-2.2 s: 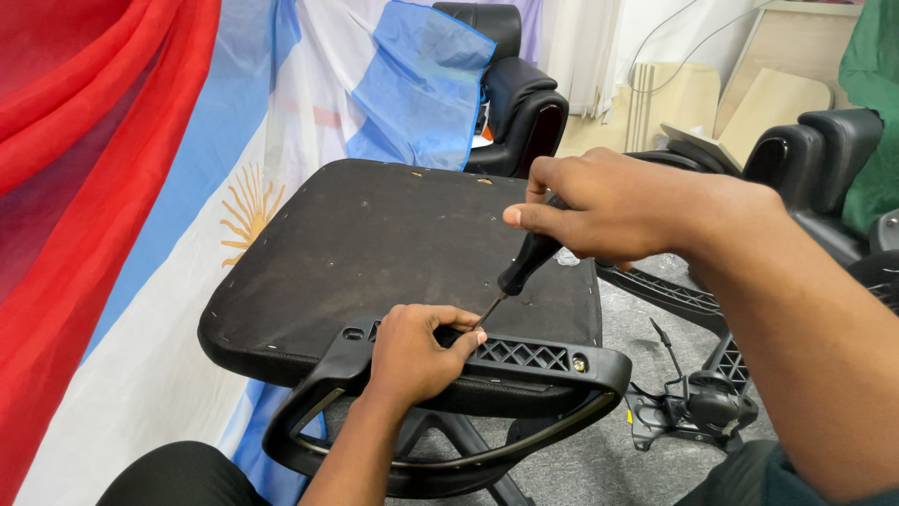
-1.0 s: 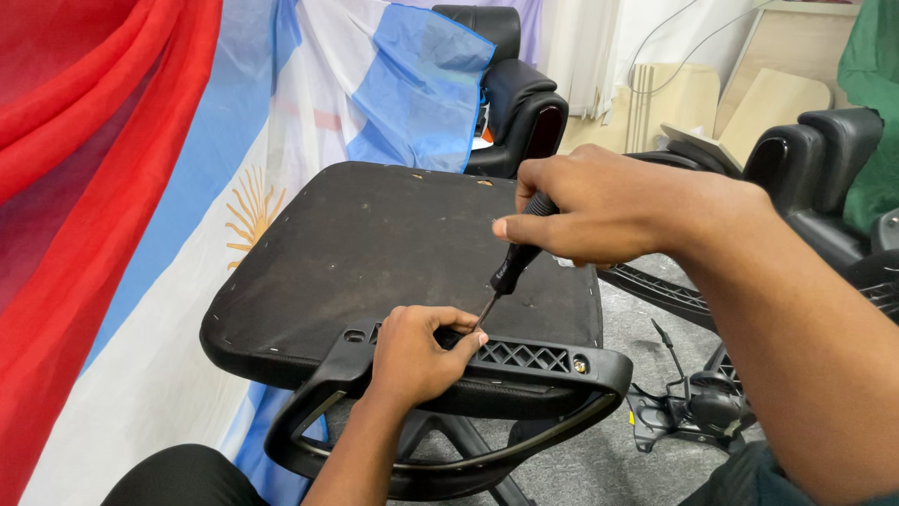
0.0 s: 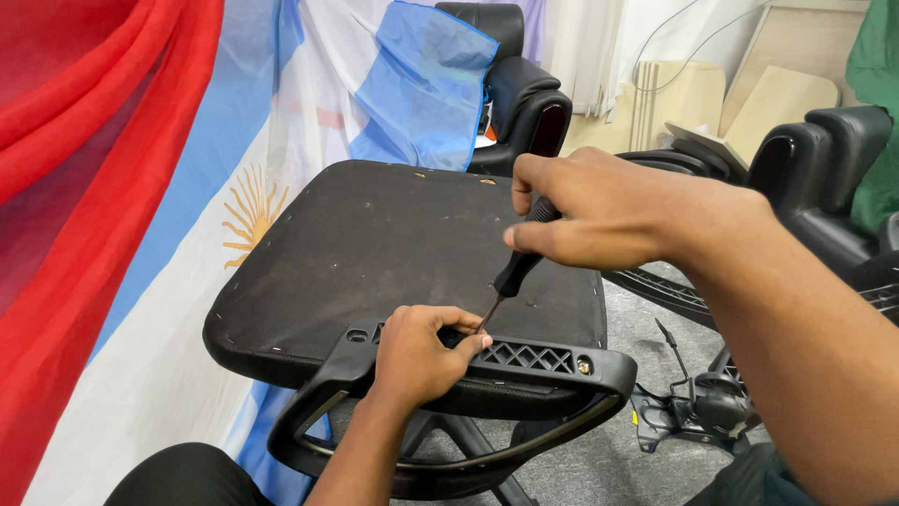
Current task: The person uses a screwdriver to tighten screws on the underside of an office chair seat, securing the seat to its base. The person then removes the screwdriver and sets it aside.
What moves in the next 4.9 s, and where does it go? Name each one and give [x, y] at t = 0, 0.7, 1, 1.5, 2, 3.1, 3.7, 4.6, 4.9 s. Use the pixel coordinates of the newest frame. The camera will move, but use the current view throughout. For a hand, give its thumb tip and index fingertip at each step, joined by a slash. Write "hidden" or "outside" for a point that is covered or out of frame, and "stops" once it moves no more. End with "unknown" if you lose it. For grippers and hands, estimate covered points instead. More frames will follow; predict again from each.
black-handled screwdriver: [515, 270] [514, 267] [517, 269] [520, 268] [512, 270] [515, 272] [493, 273] [510, 268] [518, 269]
right hand: [517, 239]/[543, 215] [503, 217]/[545, 219] [515, 219]/[546, 215] [514, 241]/[518, 202] [523, 219]/[545, 222] [500, 257]/[517, 212] [477, 248]/[520, 225] [488, 235]/[514, 215] [507, 231]/[538, 213]

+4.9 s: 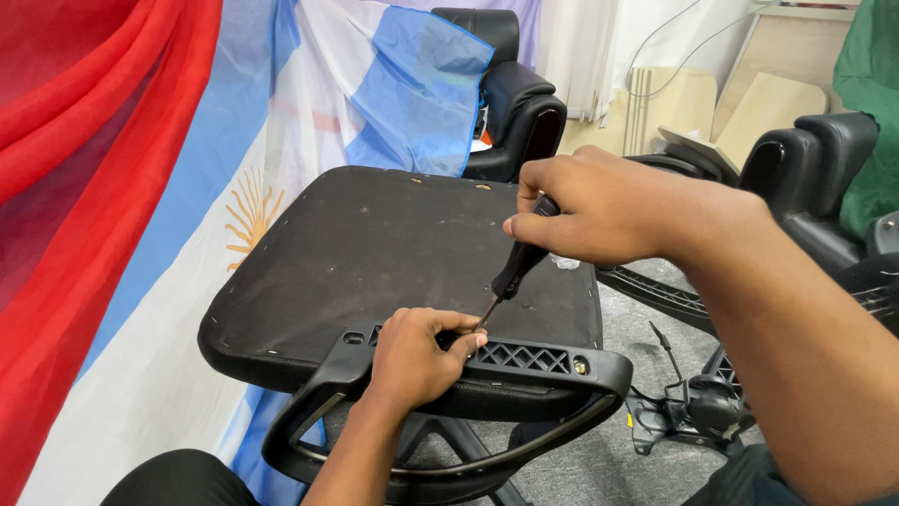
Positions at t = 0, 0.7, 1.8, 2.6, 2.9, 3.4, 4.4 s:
black-handled screwdriver: [514, 271] [539, 269] [541, 285] [532, 288] [530, 309] [533, 302] [489, 291]
left hand: [486, 340]/[481, 326] [487, 337]/[478, 323] [484, 354]/[476, 304] [491, 428]/[472, 337] [490, 425]/[473, 339] [493, 425]/[474, 337] [402, 397]/[368, 312]
right hand: [503, 233]/[534, 215] [512, 220]/[551, 225] [526, 224]/[563, 238] [559, 274]/[564, 281] [553, 330]/[564, 304] [560, 317]/[568, 300] [510, 282]/[516, 263]

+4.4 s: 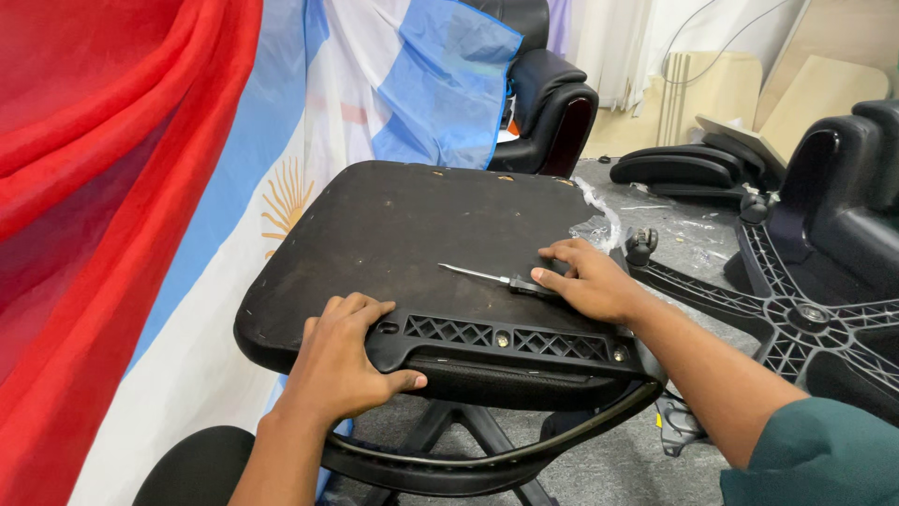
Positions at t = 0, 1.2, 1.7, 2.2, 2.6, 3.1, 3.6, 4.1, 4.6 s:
black-handled screwdriver: [517, 284] [522, 280] [522, 280] [522, 280] [522, 280] [522, 280] [516, 278] [516, 277] [505, 250]
black plastic loop armrest: [485, 377] [499, 375] [509, 374] stops
small brass screw: hidden [545, 263] [492, 275] [443, 341] stops
left hand: [426, 388]/[393, 303] [448, 365]/[415, 320] [414, 350]/[434, 321] [423, 340]/[431, 324] [424, 342]/[430, 327] [424, 345]/[429, 325] [434, 346]/[428, 327] [434, 346]/[429, 343] [436, 350]/[431, 341]
right hand: [536, 276]/[542, 257] [548, 279]/[550, 275] [506, 282]/[497, 275] [449, 336]/[440, 335] [441, 341]/[434, 340] [451, 344]/[447, 341] [517, 286]/[513, 268] [549, 297]/[549, 269] [522, 199]/[527, 204]

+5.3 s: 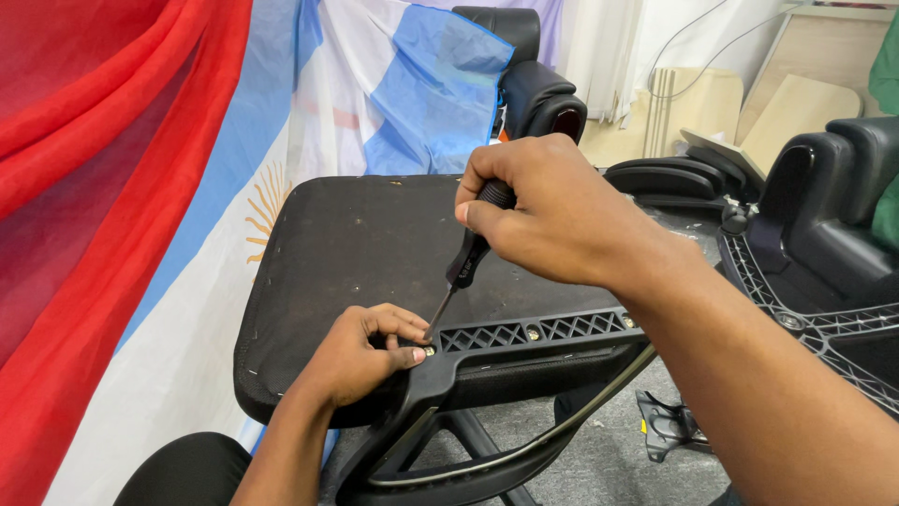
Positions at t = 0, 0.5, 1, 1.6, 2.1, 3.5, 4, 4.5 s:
black-handled screwdriver: [465, 263] [444, 271] [444, 269] [433, 273] [438, 274] [434, 277] [441, 278] [442, 274]
right hand: [467, 209]/[476, 211] [440, 223]/[451, 221] [427, 224]/[447, 217] [438, 235]/[438, 213] [446, 234]/[505, 245] [423, 241]/[459, 228] [413, 238]/[476, 234] [425, 244]/[438, 223]

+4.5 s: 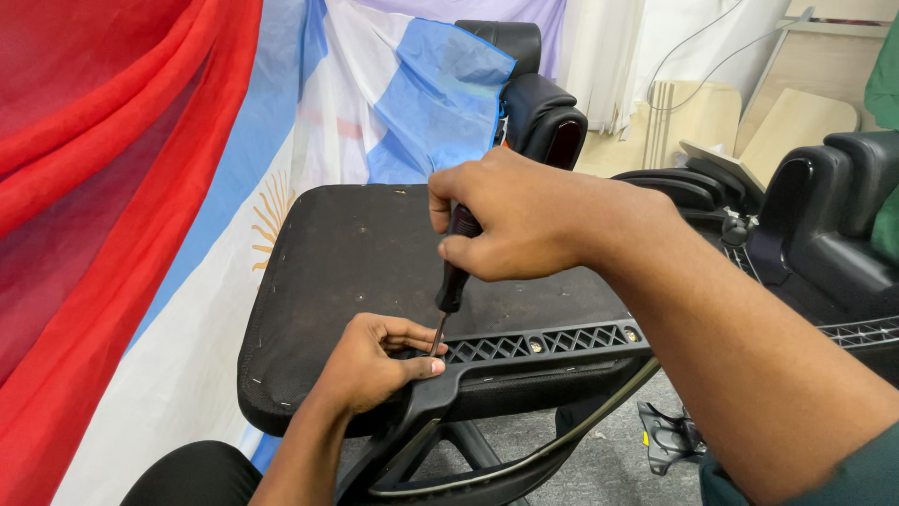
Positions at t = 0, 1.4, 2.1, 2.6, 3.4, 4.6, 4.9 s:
right hand: [433, 253]/[444, 233] [440, 238]/[499, 251] [451, 258]/[477, 240] [467, 271]/[472, 246] [445, 242]/[492, 243] [452, 257]/[466, 238] [439, 241]/[468, 233]

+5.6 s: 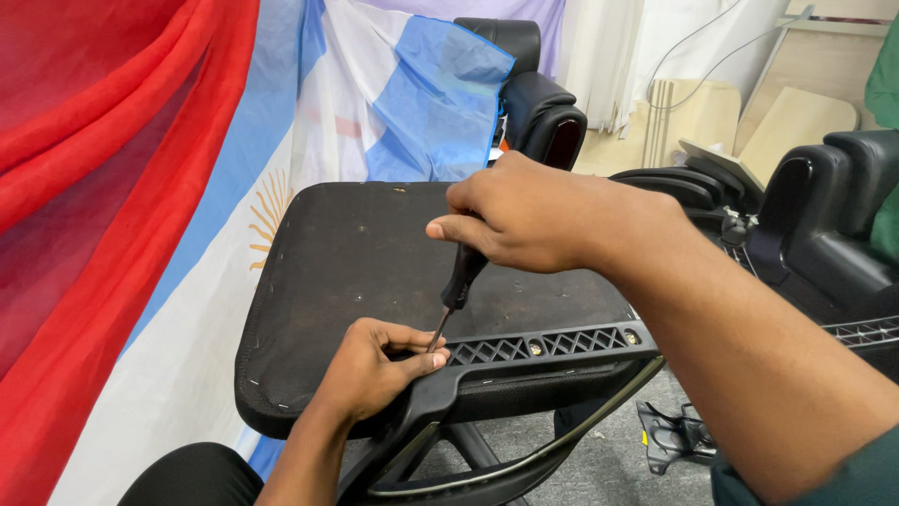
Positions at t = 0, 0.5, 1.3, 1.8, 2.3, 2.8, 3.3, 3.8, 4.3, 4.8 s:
black-handled screwdriver: [462, 280] [472, 285] [470, 284] [472, 284] [468, 287] [471, 289] [461, 284] [478, 285] stops
right hand: [435, 230]/[474, 235] [476, 265]/[477, 234] [479, 240]/[522, 251] [461, 260]/[469, 237] [471, 255]/[483, 231] [483, 250]/[522, 255] [461, 260]/[469, 250] [463, 244]/[503, 250] [487, 234]/[516, 244] [476, 261]/[475, 238]

